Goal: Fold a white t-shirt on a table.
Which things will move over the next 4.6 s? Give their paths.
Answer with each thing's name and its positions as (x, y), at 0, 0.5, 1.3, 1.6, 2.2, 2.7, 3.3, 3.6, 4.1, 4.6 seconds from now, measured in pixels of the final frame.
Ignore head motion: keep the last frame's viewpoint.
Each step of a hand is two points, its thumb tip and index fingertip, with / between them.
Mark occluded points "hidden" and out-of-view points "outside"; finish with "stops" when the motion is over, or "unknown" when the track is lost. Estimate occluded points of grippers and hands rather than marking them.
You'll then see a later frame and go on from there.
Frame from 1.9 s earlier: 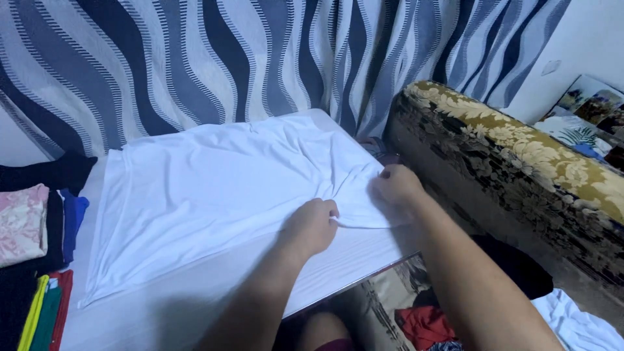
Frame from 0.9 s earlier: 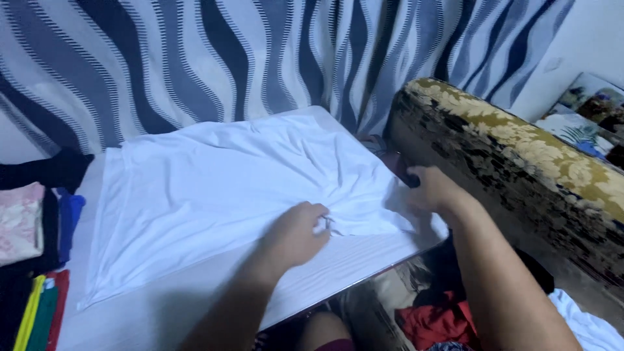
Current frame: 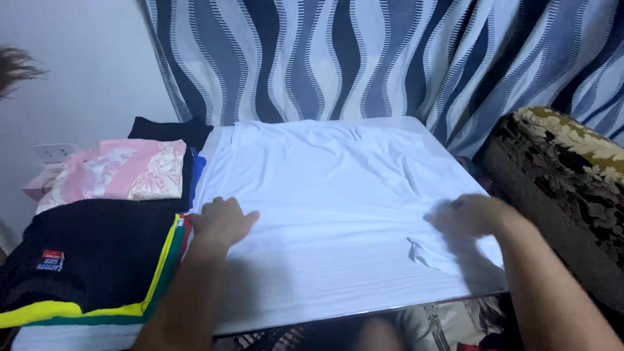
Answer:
left hand: (258, 214)/(231, 206) (253, 160)/(243, 162) (246, 134)/(237, 121) (222, 119)/(218, 112) (222, 129)/(220, 132) (220, 107)/(214, 98) (218, 122)/(215, 113) (230, 134)/(226, 134) (237, 138)/(228, 139) (263, 168)/(240, 153)
right hand: (434, 221)/(446, 216) (411, 139)/(421, 135) (388, 142)/(382, 132) (409, 105)/(416, 99) (405, 129)/(416, 115) (416, 88)/(416, 89) (385, 132)/(399, 113) (381, 135)/(408, 124) (405, 136)/(412, 121) (405, 169)/(430, 151)

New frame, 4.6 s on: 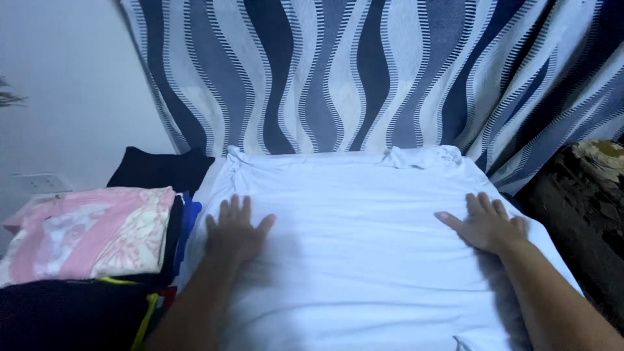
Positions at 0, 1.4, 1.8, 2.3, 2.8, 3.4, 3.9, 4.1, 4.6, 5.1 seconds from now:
white t-shirt: (356, 239) (363, 254) (358, 252) (370, 242) (389, 237) (383, 228) (392, 227) (386, 228) (380, 187) (364, 164)
left hand: (271, 217)/(245, 196) (334, 297)/(327, 277) (285, 315)/(290, 300) (209, 272)/(219, 253) (201, 235)/(204, 225) (301, 261)/(302, 253) (314, 255)/(314, 242) (308, 259)/(305, 252) (166, 164)/(169, 153) (103, 121)/(100, 103)
right hand: (438, 218)/(467, 195) (462, 306)/(475, 296) (472, 327)/(468, 324) (557, 289)/(540, 262) outside (595, 204)/(591, 194) (577, 205)/(584, 199) (576, 200)/(583, 203) (605, 186)/(605, 167) outside

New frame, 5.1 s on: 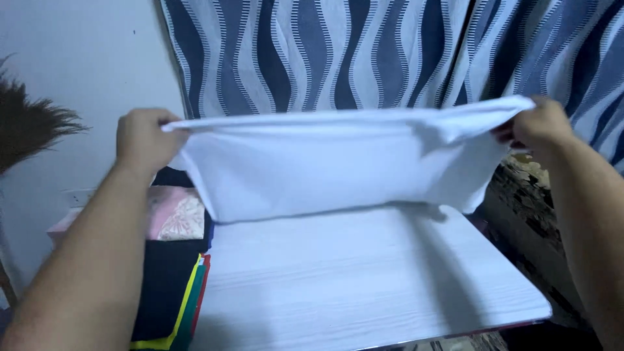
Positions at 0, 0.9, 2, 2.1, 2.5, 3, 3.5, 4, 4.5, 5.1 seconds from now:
white t-shirt: (336, 161) (340, 179) (331, 162) (342, 184) (341, 206) (339, 215) (337, 215) (337, 216) (338, 219) (335, 211)
left hand: (186, 133)/(184, 123) (207, 144)/(203, 139) (193, 161)/(188, 153) (217, 204)/(213, 197) (227, 253)/(228, 251) (230, 266)/(230, 264) (227, 266)/(229, 267) (227, 260)/(229, 255) (232, 272)/(231, 270) (416, 263)/(410, 254)
right hand: (509, 124)/(501, 123) (492, 130)/(478, 134) (478, 141)/(459, 141) (467, 183)/(453, 181) (460, 221)/(444, 213) (469, 245)/(452, 236) (457, 241)/(456, 228) (470, 250)/(462, 246) (474, 254)/(477, 257) (474, 254)/(471, 249)

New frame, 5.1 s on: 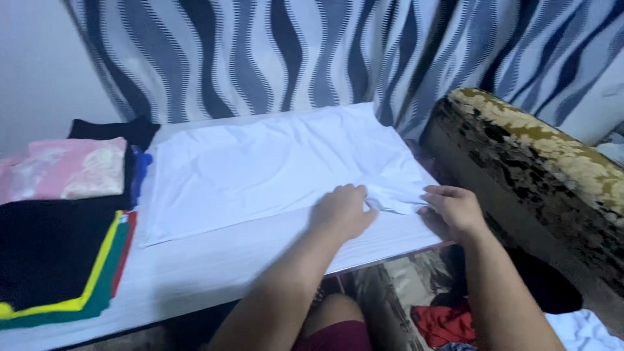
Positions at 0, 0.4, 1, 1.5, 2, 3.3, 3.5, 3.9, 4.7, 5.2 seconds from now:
white t-shirt: (278, 168) (287, 165) (293, 171) (284, 177) (284, 177) (280, 168) (285, 174) (289, 175) (281, 165) (286, 169)
left hand: (366, 213)/(360, 204) (363, 192)/(368, 185) (364, 216)/(359, 205) (219, 203)/(185, 189) (194, 172)/(181, 171) (190, 142)/(194, 141) (191, 148)/(191, 150) (185, 155)/(185, 154) (194, 139)/(179, 115) (179, 145)/(164, 134)
right hand: (426, 195)/(423, 191) (432, 192)/(429, 186) (442, 201)/(456, 197) (382, 190)/(397, 170) (372, 147)/(391, 139) (352, 112)/(355, 112) (357, 126)/(363, 124) (364, 138)/(372, 133) (338, 115)/(346, 100) (333, 125)/(348, 113)

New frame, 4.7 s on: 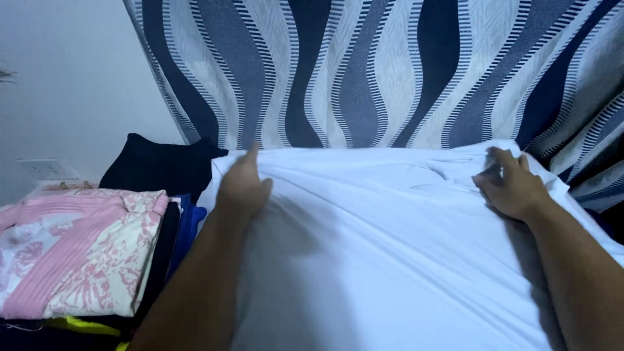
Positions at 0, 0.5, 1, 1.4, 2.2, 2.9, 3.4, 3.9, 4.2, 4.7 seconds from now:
white t-shirt: (385, 249) (387, 247) (394, 247) (389, 252) (382, 250) (393, 273) (391, 289) (406, 324) (398, 305) (395, 305)
left hand: (267, 179)/(254, 143) (248, 178)/(232, 161) (294, 182)/(269, 168) (281, 185)/(257, 167) (290, 182)/(269, 163) (292, 266)/(265, 227) (278, 301)/(244, 259) outside outside outside/(221, 338)
right hand: (482, 171)/(498, 147) (465, 179)/(489, 161) (471, 178)/(490, 171) (460, 188)/(489, 170) (488, 173)/(509, 160) (522, 255)/(562, 228) (525, 299)/(568, 263) outside outside outside

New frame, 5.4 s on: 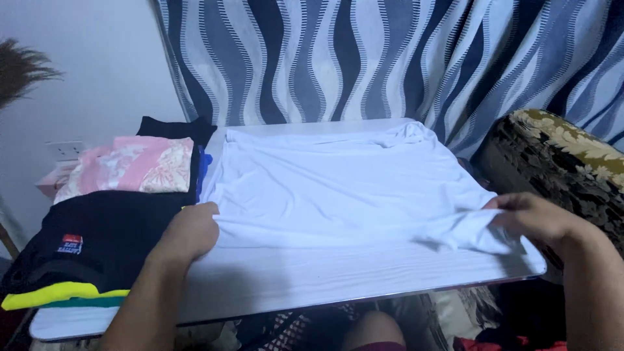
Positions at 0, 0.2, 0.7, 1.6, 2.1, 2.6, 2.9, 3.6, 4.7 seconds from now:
white t-shirt: (341, 193) (345, 193) (349, 178) (347, 169) (345, 170) stops
left hand: (208, 223)/(214, 218) (208, 223)/(216, 219) (226, 190)/(224, 186) (227, 164)/(221, 155) (225, 155)/(216, 161) (227, 186)/(219, 189) (221, 184)/(216, 181) (226, 188)/(212, 185) (227, 179)/(219, 172)
right hand: (491, 232)/(484, 225) (495, 220)/(491, 211) (466, 184)/(468, 181) (459, 161)/(457, 162) (452, 144)/(458, 150) (462, 173)/(492, 167) (474, 212)/(498, 203) (473, 188)/(482, 174) (335, 177)/(342, 170)

